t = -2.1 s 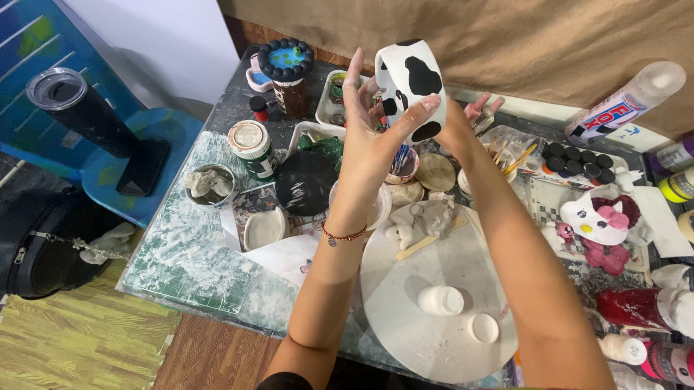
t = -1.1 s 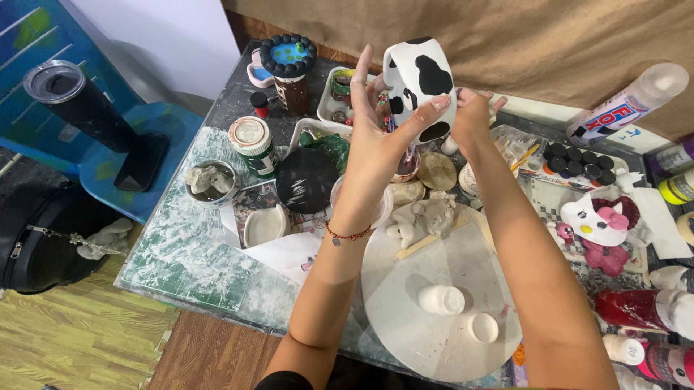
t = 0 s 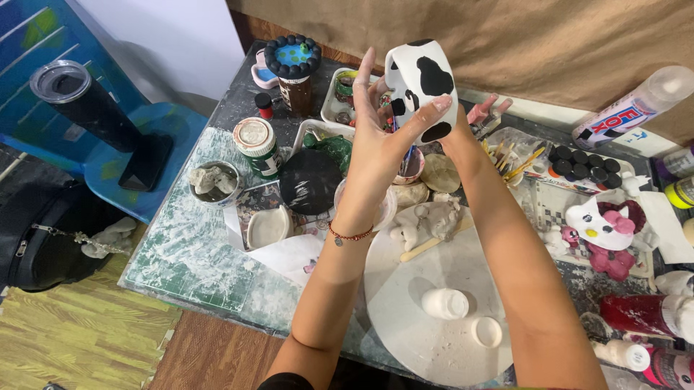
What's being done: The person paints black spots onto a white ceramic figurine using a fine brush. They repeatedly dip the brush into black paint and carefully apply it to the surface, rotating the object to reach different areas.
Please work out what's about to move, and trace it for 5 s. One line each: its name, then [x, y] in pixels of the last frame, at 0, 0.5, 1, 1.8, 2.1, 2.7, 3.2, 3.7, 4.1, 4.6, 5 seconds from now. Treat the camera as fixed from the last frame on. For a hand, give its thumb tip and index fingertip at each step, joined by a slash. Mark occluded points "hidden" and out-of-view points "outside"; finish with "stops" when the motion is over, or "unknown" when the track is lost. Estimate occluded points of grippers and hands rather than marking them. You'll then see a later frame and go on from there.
white ceramic bowl with black cow spots: [421, 90] [417, 90] [416, 90] [414, 89] [410, 89] [540, 166] [548, 191] [544, 186] [537, 185] [540, 188] [530, 179]
fine blue paintbrush: hidden hidden hidden hidden hidden [581, 286] [577, 342] [585, 375] [564, 355] [525, 376] outside
left hand: [441, 109]/[373, 52] [437, 109]/[369, 52] [434, 109]/[366, 54] [433, 109]/[366, 55] [427, 104]/[367, 59] [464, 159]/[553, 137] [476, 197]/[556, 155] [486, 195]/[548, 163] [472, 199]/[543, 162] [503, 234]/[521, 163] [517, 202]/[509, 151]
right hand: [426, 86]/[412, 86] [427, 110]/[422, 113] [391, 117]/[438, 81] [395, 116]/[416, 84] [477, 124]/[475, 130] [605, 302]/[593, 304] [596, 364]/[590, 355] [621, 385]/[636, 373] [583, 377]/[585, 377] outside/[546, 389] outside

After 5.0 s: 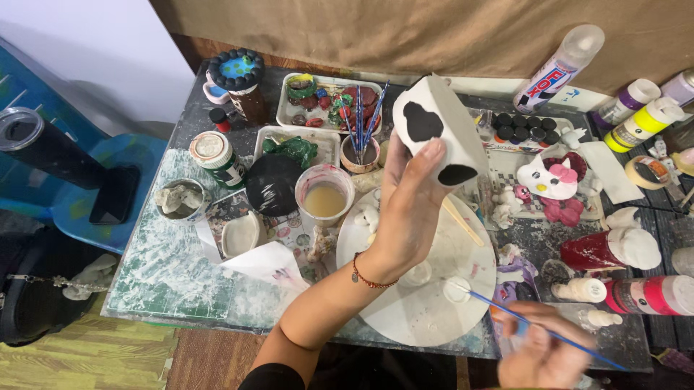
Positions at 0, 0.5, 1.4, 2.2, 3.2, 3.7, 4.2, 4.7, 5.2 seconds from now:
white ceramic bowl with black cow spots: [440, 132] [449, 136] [442, 130] [455, 150] [476, 174] [479, 178] [478, 172] [491, 181] [492, 184]
fine blue paintbrush: [539, 327] [466, 302] [509, 294] [599, 234] [561, 278] [588, 288] [659, 267] [652, 280] [647, 284]
left hand: [429, 153]/[422, 112] [440, 156]/[434, 112] [428, 149]/[430, 112] [394, 140]/[457, 102] [438, 192]/[479, 150] [458, 213]/[466, 136] [456, 181]/[453, 145] [470, 187]/[465, 160] [475, 194]/[464, 154]
right hand: [531, 332]/[532, 322] [458, 297]/[466, 291] [525, 297]/[520, 295] [633, 232]/[597, 203] [600, 282]/[551, 262] [621, 287]/[532, 289] [636, 265]/[623, 246] [640, 278]/[634, 244] [624, 277]/[634, 253]

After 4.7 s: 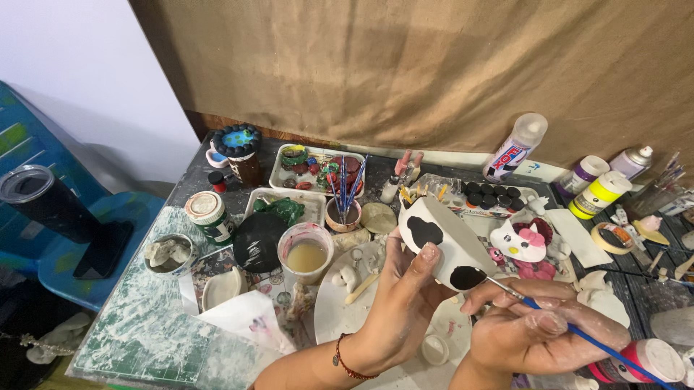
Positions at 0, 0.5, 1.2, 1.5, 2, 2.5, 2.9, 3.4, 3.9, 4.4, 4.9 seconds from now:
fine blue paintbrush: [573, 328] [570, 332] [574, 333] [574, 333] [569, 341] [567, 340] [575, 341] [579, 344] [578, 346] [572, 346] [563, 342]
right hand: [557, 325]/[560, 297] [546, 324]/[563, 306] [552, 330]/[554, 304] [565, 324]/[539, 306] [573, 339]/[530, 322] [544, 329]/[551, 319] [543, 293]/[505, 290] [519, 283]/[483, 301] [520, 312]/[491, 336] [566, 330]/[550, 322] [557, 322]/[538, 307]

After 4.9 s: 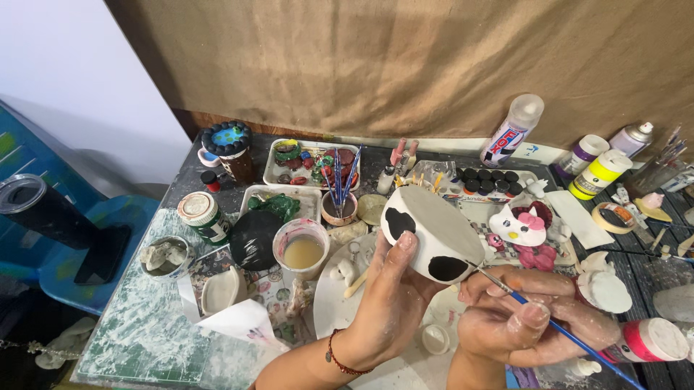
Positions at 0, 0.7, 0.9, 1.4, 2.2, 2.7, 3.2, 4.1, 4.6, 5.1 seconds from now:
fine blue paintbrush: [555, 325] [550, 323] [552, 323] [558, 326] [551, 326] [537, 322] [547, 322] stops
left hand: [405, 238]/[417, 209] [408, 238]/[417, 208] [409, 240]/[418, 208] [410, 236]/[419, 208] [414, 239]/[419, 207] [419, 238]/[411, 203] [417, 237]/[411, 201] [419, 237]/[411, 201] [417, 237]/[413, 200] [414, 234]/[416, 198]
right hand: [548, 305]/[530, 291] [541, 305]/[545, 294] [544, 305]/[549, 293] [553, 305]/[586, 290] [538, 307]/[559, 298] [520, 294]/[540, 292] [535, 297]/[547, 295] stops

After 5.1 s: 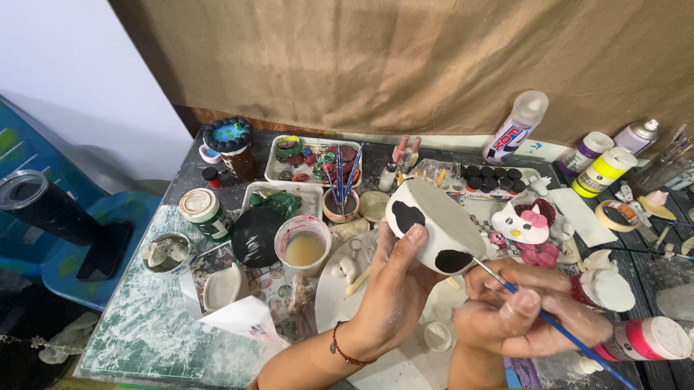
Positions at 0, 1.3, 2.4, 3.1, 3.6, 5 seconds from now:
white ceramic bowl with black cow spots: [435, 225] [400, 193] [427, 222] [378, 189] [294, 176] [404, 205]
fine blue paintbrush: [553, 322] [575, 276] [498, 239] [588, 271] [437, 224] [418, 331]
white bottle cap: [437, 336] [437, 336] [437, 336] [437, 336] [437, 336] [407, 327]
left hand: [417, 231]/[418, 196] [403, 196]/[389, 148] [429, 285]/[399, 144] [398, 230]/[353, 138] [328, 210]/[254, 132] [427, 248]/[385, 155]
right hand: [535, 291]/[552, 290] [553, 255]/[557, 258] [426, 276]/[491, 228] [573, 236]/[553, 240] [430, 222]/[429, 226] [411, 348]/[414, 311]

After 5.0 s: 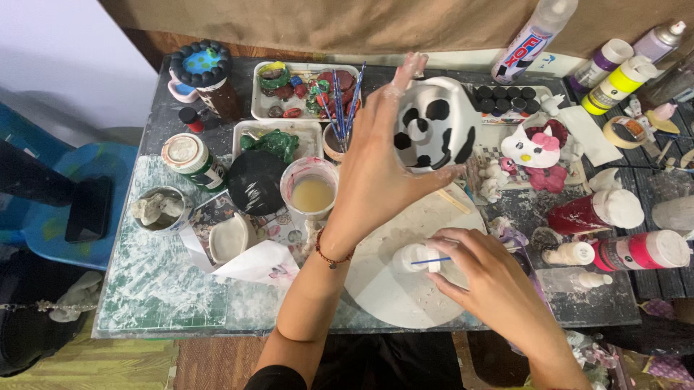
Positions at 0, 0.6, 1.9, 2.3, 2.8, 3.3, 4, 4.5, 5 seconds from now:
white ceramic bowl with black cow spots: [434, 125] [435, 122] [415, 204] [400, 213] [395, 222] [397, 230] [419, 232] [448, 225] [475, 229]
fine blue paintbrush: [439, 260] [412, 259] [482, 306] [453, 319] [456, 328] [469, 336] [492, 335] [525, 317] [666, 333]
small white paint bottle: [410, 259] [411, 259] [462, 293] [441, 297] [438, 300] [449, 305] [473, 306] [499, 301] [645, 336]
white bottle cap: [428, 258] hidden [485, 305] [455, 320] [454, 318] [465, 320] [487, 322] [513, 318] [608, 325]
left hand: [458, 174]/[412, 58] [458, 175]/[411, 54] [373, 213]/[436, 203] [364, 223]/[428, 230] [356, 246]/[432, 245] [364, 268]/[438, 259] [388, 272]/[461, 272] [425, 257]/[476, 264] [441, 234]/[479, 206]
right hand: [431, 277]/[435, 241] [420, 276]/[403, 242] [461, 312]/[487, 274] [436, 325]/[464, 291] [447, 337]/[468, 303] [455, 338]/[478, 297] [477, 342]/[507, 315] [497, 327]/[537, 312] [634, 330]/[671, 330]

